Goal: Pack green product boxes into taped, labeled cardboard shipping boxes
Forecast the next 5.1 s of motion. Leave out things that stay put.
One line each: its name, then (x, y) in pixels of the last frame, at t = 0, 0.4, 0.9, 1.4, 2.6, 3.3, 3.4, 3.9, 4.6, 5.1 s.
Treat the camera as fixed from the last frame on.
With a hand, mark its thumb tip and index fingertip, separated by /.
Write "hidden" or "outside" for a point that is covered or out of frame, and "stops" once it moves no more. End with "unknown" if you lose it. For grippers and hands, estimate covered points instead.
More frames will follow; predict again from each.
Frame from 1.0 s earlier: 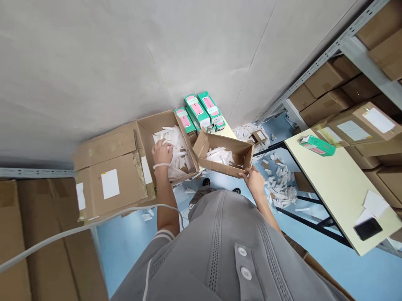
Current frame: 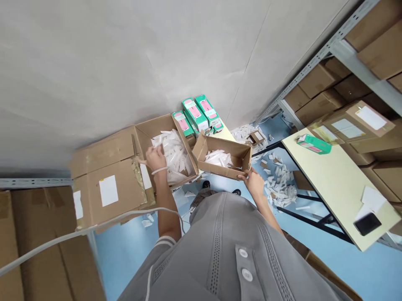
small cardboard shipping box: (223, 157) (221, 157) (235, 154) (295, 163) (341, 180) (347, 179) (347, 179) (371, 178) outside outside
green product box: (315, 145) (315, 145) (315, 145) (315, 145) (319, 140) (307, 145) (305, 145) (312, 136) (399, 187) (363, 178)
left hand: (166, 144)/(169, 142) (220, 158)/(225, 156) (237, 160)/(239, 156) (286, 162)/(287, 153) (327, 149)/(329, 147) (301, 146)/(303, 139) (299, 147)/(299, 140) (308, 140)/(305, 130) (363, 177)/(377, 172) (339, 168)/(349, 166)
right hand: (240, 175)/(243, 175) (239, 174)/(241, 176) (256, 177)/(253, 177) (310, 197)/(305, 194) (360, 207)/(363, 205) (356, 202)/(361, 200) (357, 202)/(362, 200) (389, 189)/(385, 187) outside (365, 188)/(361, 191)

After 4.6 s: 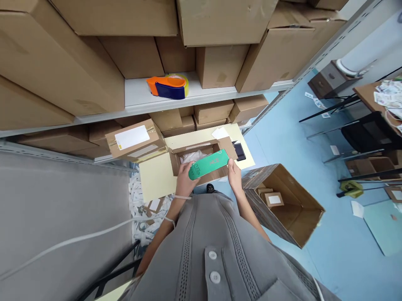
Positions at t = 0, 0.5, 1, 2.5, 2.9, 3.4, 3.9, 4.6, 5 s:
green product box: (209, 165) (202, 155) (200, 159) (199, 165) (199, 165) (199, 165) (199, 165) hidden hidden
left hand: (197, 177)/(194, 162) (189, 165)/(190, 153) unknown
right hand: (230, 159)/(224, 156) (210, 156)/(214, 155) (208, 161)/(209, 160) (218, 165)/(217, 161) (230, 171)/(219, 162) (226, 171)/(219, 162) (220, 162)/(220, 159) (218, 156)/(223, 152) (218, 156)/(223, 146)

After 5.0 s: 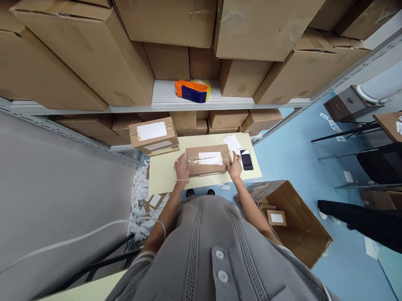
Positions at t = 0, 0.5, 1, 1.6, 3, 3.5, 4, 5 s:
orange and blue tape dispenser: (192, 91) (192, 91) (192, 91) (191, 91) (213, 150) (214, 152) (215, 152) (217, 152)
left hand: (189, 162)/(185, 153) (189, 162)/(188, 156) (185, 160)/(181, 155) (185, 161)/(182, 158) (197, 147)/(200, 147) (202, 149)/(204, 150) (198, 152)/(198, 151) (208, 155)/(208, 152)
right hand: (227, 161)/(233, 153) (226, 161)/(229, 153) (221, 154)/(224, 145) (193, 94)/(197, 92) (219, 139)/(226, 150) (219, 141)/(227, 151) stops

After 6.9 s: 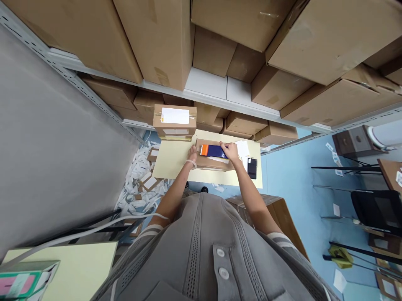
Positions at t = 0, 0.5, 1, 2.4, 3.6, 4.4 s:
orange and blue tape dispenser: (214, 150) (214, 151) (256, 154) (249, 170) (228, 90) (229, 91)
right hand: (220, 141)/(225, 153) (218, 141)/(222, 152) (261, 144)/(263, 154) (255, 163)/(255, 168) (231, 91)/(233, 92) (234, 150)/(233, 151)

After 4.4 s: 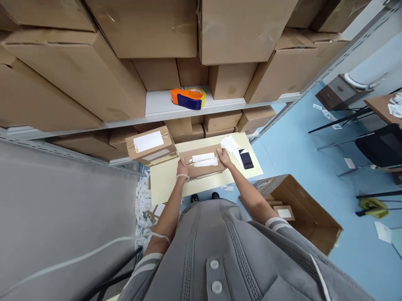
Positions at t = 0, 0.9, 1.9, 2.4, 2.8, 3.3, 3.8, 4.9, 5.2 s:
left hand: (185, 157)/(184, 159) (187, 158)/(178, 158) (200, 161)/(181, 157) (197, 162)/(179, 157) (196, 164)/(176, 158) stops
right hand: (219, 149)/(220, 150) (217, 149)/(221, 151) (210, 159)/(219, 145) (226, 157)/(228, 149) (246, 165)/(246, 161) (246, 163)/(245, 160) (230, 156)/(229, 151) (216, 154)/(218, 148) (217, 153)/(218, 149)

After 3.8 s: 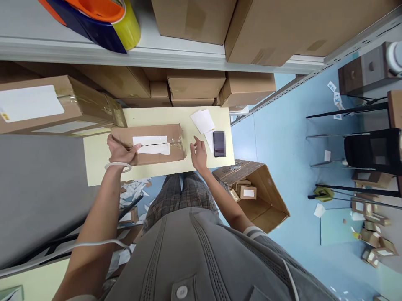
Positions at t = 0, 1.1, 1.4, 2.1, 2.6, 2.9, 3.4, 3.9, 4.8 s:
small cardboard shipping box: (149, 145) (149, 145) (148, 144) (149, 144) (149, 144) (151, 144) (152, 143) (151, 145) (154, 161)
left hand: (141, 149)/(112, 135) (141, 148)/(111, 134) (142, 148)/(112, 134) (148, 149)/(113, 137) (148, 148)/(111, 136) (143, 144)/(114, 135) (146, 141)/(115, 133) (128, 144)/(115, 135) (124, 164)/(122, 155)
right hand: (192, 144)/(195, 136) (173, 138)/(180, 129) (173, 138)/(179, 130) (162, 140)/(181, 129) (167, 140)/(181, 129) (173, 137)/(182, 130) (169, 136)/(181, 134) (178, 137)/(181, 137) (183, 154)/(182, 154)

